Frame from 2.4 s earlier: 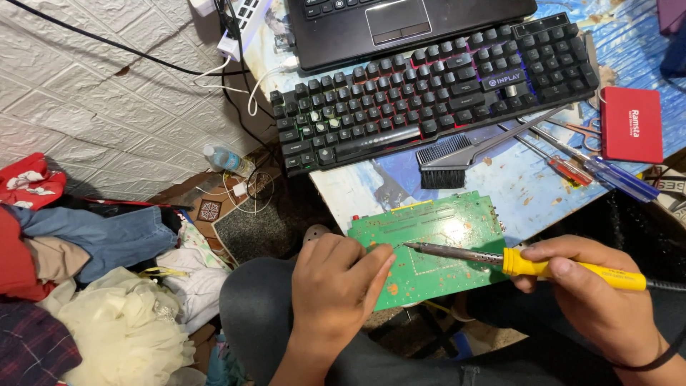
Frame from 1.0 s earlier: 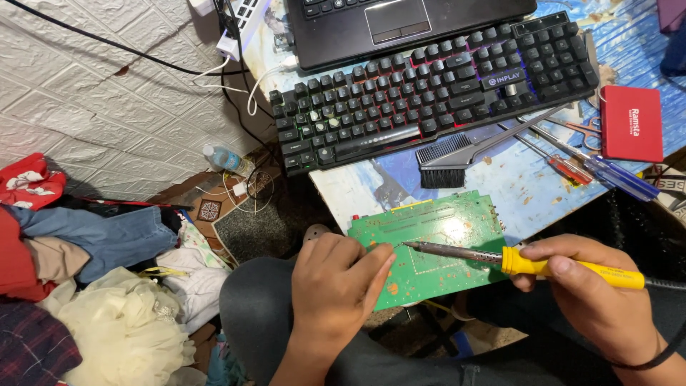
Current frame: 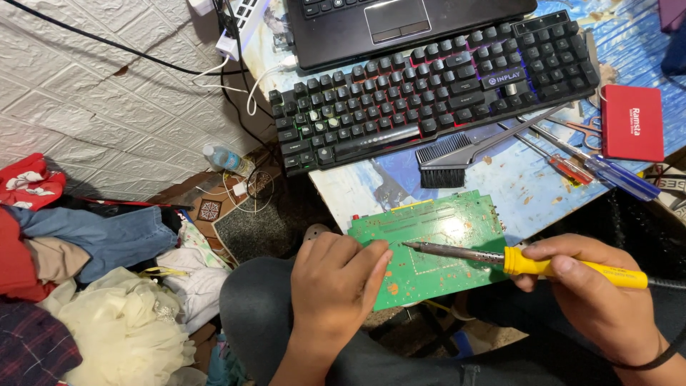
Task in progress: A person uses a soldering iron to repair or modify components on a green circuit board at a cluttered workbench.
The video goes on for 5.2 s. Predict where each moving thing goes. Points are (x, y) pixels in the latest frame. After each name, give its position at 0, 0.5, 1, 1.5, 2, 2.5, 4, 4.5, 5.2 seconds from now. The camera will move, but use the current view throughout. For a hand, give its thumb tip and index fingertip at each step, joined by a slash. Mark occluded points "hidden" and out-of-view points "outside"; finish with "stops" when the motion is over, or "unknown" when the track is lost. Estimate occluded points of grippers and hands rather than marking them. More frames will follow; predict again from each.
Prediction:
yellow-handled soldering iron: (525, 263) (526, 262) (526, 262) (537, 262) (541, 289) (529, 292) (526, 266) stops
right hand: (558, 263)/(529, 253) (556, 260)/(528, 252) (556, 262)/(529, 253) (565, 269)/(539, 248) (563, 315)/(535, 294) (544, 319)/(521, 302) (558, 270)/(534, 254) stops

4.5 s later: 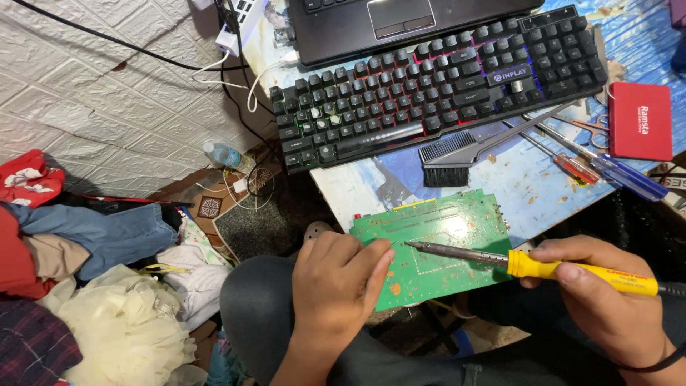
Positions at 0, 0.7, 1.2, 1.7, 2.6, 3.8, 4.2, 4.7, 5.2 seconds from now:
yellow-handled soldering iron: (531, 266) (532, 266) (537, 261) (531, 265) (532, 265) (532, 265) (532, 264) (539, 264) (549, 262)
right hand: (563, 269)/(538, 252) (562, 267)/(536, 253) (569, 264)/(541, 250) (563, 267)/(538, 251) (563, 268)/(537, 252) (564, 266)/(537, 251) (563, 266)/(537, 251) (577, 267)/(545, 250) (572, 271)/(555, 248)

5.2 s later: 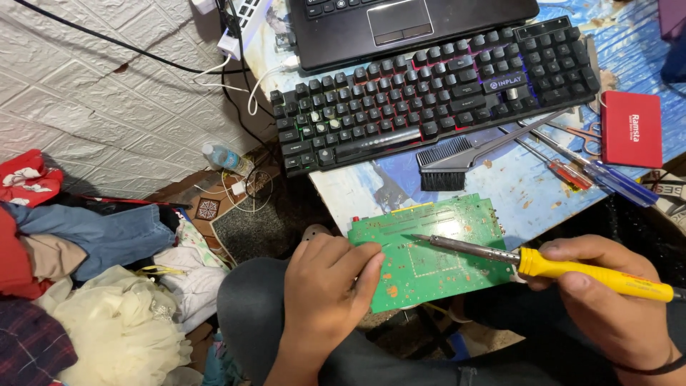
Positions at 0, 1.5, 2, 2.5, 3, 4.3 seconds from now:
yellow-handled soldering iron: (542, 266) (526, 282) (531, 281) (528, 282) (569, 283) hidden
left hand: (380, 260)/(381, 254) (386, 269)/(386, 268) (386, 270)/(387, 267) (389, 274)/(386, 276) (389, 273)/(387, 272) (386, 270)/(384, 271)
right hand: (565, 275)/(548, 252) (545, 288)/(531, 273) (551, 286)/(535, 270) (548, 284)/(531, 270) (607, 317)/(589, 284) unknown

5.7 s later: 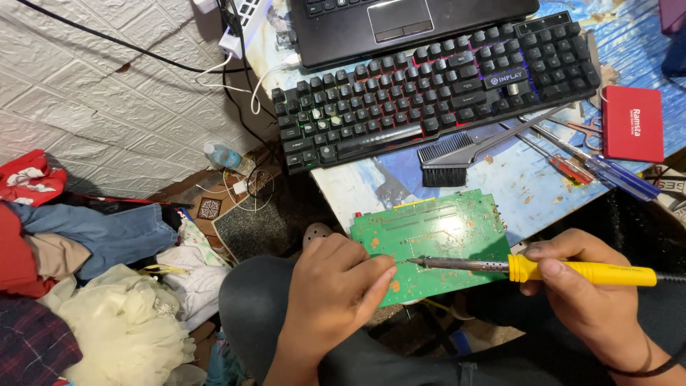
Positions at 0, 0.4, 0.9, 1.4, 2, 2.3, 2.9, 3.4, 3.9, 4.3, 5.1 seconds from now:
right hand: (545, 263)/(533, 255) (544, 264)/(532, 256) (545, 265)/(533, 257) (544, 267)/(532, 258) (541, 271)/(531, 262) (542, 272)/(531, 262) (542, 272)/(531, 262) (541, 273)/(531, 263) (541, 272)/(531, 262) (544, 271)/(531, 260) (553, 280)/(543, 265)

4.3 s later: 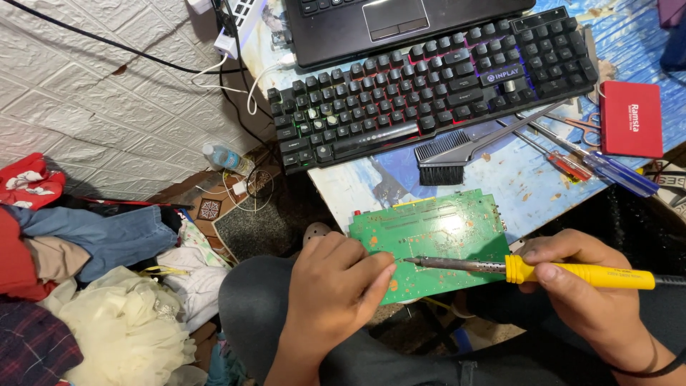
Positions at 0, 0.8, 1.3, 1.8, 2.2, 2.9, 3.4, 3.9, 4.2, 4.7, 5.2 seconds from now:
right hand: (541, 269)/(529, 258) (551, 278)/(540, 262) (539, 288)/(527, 273) (539, 285)/(529, 272) (546, 283)/(534, 268) (541, 276)/(531, 263) stops

